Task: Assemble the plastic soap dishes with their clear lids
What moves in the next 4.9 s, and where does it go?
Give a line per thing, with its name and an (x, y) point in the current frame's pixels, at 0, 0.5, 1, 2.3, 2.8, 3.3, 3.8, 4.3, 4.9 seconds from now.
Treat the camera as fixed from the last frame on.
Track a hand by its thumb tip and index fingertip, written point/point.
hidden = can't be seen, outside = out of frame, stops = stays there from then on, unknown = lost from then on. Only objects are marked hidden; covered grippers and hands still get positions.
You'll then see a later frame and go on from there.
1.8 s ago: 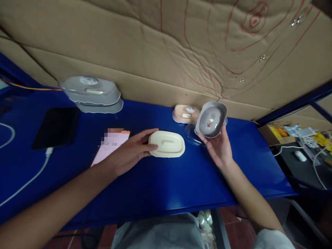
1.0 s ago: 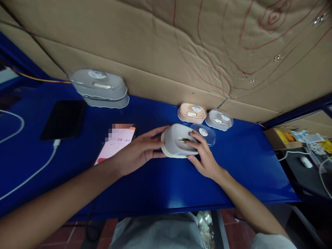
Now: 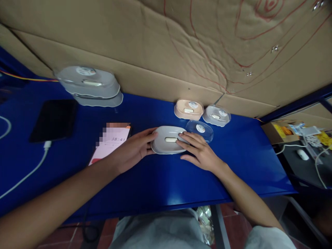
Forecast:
gray soap dish shell: (170, 140) (172, 141) (172, 146) (202, 146) (240, 127) (218, 118) stops
peach soap dish shell: (188, 110) (188, 110) (188, 110) (188, 110) (192, 111) (178, 136) (173, 144) stops
clear lid with sticker: (200, 131) (197, 130) (178, 143) (203, 143) (241, 125) (219, 116) stops
clear lid with sticker: (189, 107) (189, 107) (189, 107) (189, 107) (195, 107) (182, 134) (176, 141) (195, 129) (196, 129)
cream oval soap dish insert: (170, 140) (174, 141) (177, 146) hidden hidden hidden hidden hidden hidden
left hand: (161, 133)/(165, 130) (161, 133)/(167, 133) (165, 138)/(171, 136) (167, 142)/(167, 131) (185, 123)/(191, 112) (166, 146)/(175, 136) (167, 156)/(167, 130) (165, 157)/(167, 129) (168, 160)/(167, 127)
right hand: (183, 154)/(177, 140) (198, 143)/(197, 122) (180, 164)/(180, 136) (202, 160)/(202, 136) (241, 133)/(243, 123) (219, 123)/(221, 112) (178, 159)/(175, 137) (196, 138)/(197, 124) (179, 160)/(174, 145)

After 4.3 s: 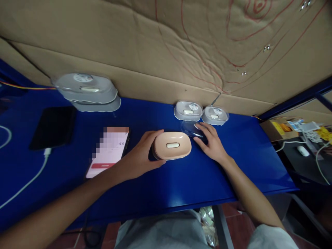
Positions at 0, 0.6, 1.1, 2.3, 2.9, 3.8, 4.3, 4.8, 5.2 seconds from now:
peach soap dish shell: (172, 145) (171, 146) hidden (172, 144) (168, 141) (171, 147) (177, 143) (220, 141) (238, 124)
gray soap dish shell: (188, 111) (188, 111) (188, 111) (188, 111) (188, 111) (188, 111) (188, 111) (188, 111) (194, 115)
clear lid with sticker: (193, 130) (194, 130) (194, 130) (194, 130) (193, 128) (178, 144) (179, 140) (221, 139) (239, 121)
cream oval soap dish insert: (173, 145) (172, 146) (169, 143) (174, 144) (169, 141) (175, 145) (180, 143) (222, 141) hidden
left hand: (165, 159)/(165, 131) (167, 162)/(165, 129) (162, 157)/(162, 129) (166, 156)/(166, 128) (161, 145)/(166, 137) (163, 144)/(175, 139) (167, 145)/(169, 140) (169, 144)/(169, 122) (187, 133)/(192, 121)
right hand: (195, 139)/(195, 124) (178, 162)/(173, 146) unknown

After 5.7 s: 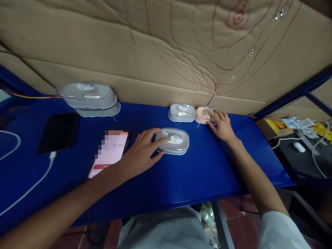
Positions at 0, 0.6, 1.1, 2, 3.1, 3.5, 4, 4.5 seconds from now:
gray soap dish shell: (173, 142) (171, 145) (172, 146) (170, 143) (184, 123) (171, 138) (172, 136) (168, 141)
clear lid with sticker: (174, 139) (172, 142) (188, 129) stops
cream oval soap dish insert: hidden (173, 146) (172, 146) (170, 144) (167, 140) (156, 143) (155, 143) (168, 140)
left hand: (162, 150)/(170, 140) (168, 159)/(162, 130) (163, 158)/(163, 134) (160, 156)/(162, 134) (157, 152)/(157, 131) (158, 144)/(157, 128) (155, 136)/(161, 129) (153, 134)/(163, 133)
right hand: (208, 121)/(208, 112) (176, 160)/(174, 134) (189, 139)/(192, 121) (176, 159)/(169, 142) (192, 137)/(185, 132) (181, 154)/(173, 143) (184, 150)/(177, 140) (180, 154)/(170, 144)

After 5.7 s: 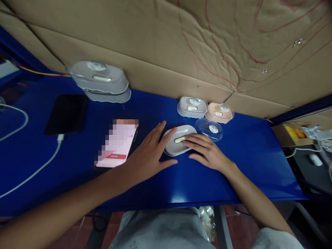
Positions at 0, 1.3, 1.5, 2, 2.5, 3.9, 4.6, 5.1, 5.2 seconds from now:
gray soap dish shell: (192, 108) (192, 108) (192, 108) (192, 108) (192, 108) (192, 108) (172, 113) (173, 139) (177, 142)
gray soap dish shell: (179, 140) (181, 146) (182, 147) (184, 146) (191, 146) (223, 113) stops
clear lid with sticker: (193, 104) (193, 104) (193, 104) (193, 104) (193, 104) (193, 104) (174, 109) (174, 135) (177, 138)
clear lid with sticker: (210, 129) (184, 143) (186, 146) (186, 143) (193, 143) (224, 110) stops
cream oval soap dish insert: (179, 140) (183, 145) (183, 146) (186, 145) (192, 145) hidden hidden hidden hidden
left hand: (177, 159)/(176, 130) (174, 148)/(175, 131) (174, 146)/(176, 131) (174, 142)/(178, 130) (174, 144)/(175, 131) (156, 128)/(158, 125) (158, 124)/(169, 110) (160, 150)/(171, 132) (166, 154)/(176, 135)
right hand: (190, 155)/(183, 142) (185, 164)/(182, 142) (186, 164)/(183, 146) (187, 166)/(188, 140) (193, 161)/(191, 139) (225, 130)/(231, 115) (213, 133)/(209, 127) (208, 137)/(205, 128) (188, 156)/(187, 135)

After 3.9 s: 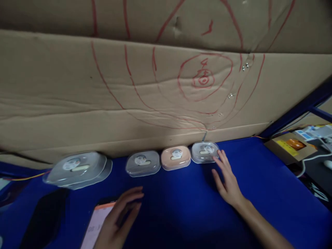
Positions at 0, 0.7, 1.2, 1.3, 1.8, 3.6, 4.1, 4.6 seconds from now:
gray soap dish shell: (143, 164) (149, 181) (161, 206) (163, 213) (163, 216) hidden hidden (165, 223)
clear lid with sticker: (142, 161) (148, 177) (162, 202) (163, 209) (183, 184) hidden hidden (184, 182)
left hand: (137, 205)/(141, 197) (142, 194)/(149, 174) (151, 223)/(157, 197) (156, 230)/(162, 201) (160, 244)/(160, 195) unknown
right hand: (214, 172)/(212, 157) (204, 176)/(199, 171) (198, 188)/(192, 179) (181, 228)/(172, 200) (190, 203)/(183, 181) unknown

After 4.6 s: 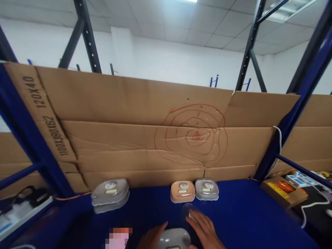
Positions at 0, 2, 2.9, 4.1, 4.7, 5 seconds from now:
gray soap dish shell: (174, 240) (174, 240) (193, 207) (166, 237) (165, 231) (166, 238)
clear lid with sticker: (189, 212) (189, 212) (189, 212) (189, 212) (188, 214) (175, 238)
cream oval soap dish insert: hidden (169, 230) outside (171, 243) (169, 235) (173, 244)
right hand: outside/(185, 219) outside/(174, 248) (208, 210)/(191, 208) outside/(175, 221) (189, 237)/(188, 204) outside/(175, 227)

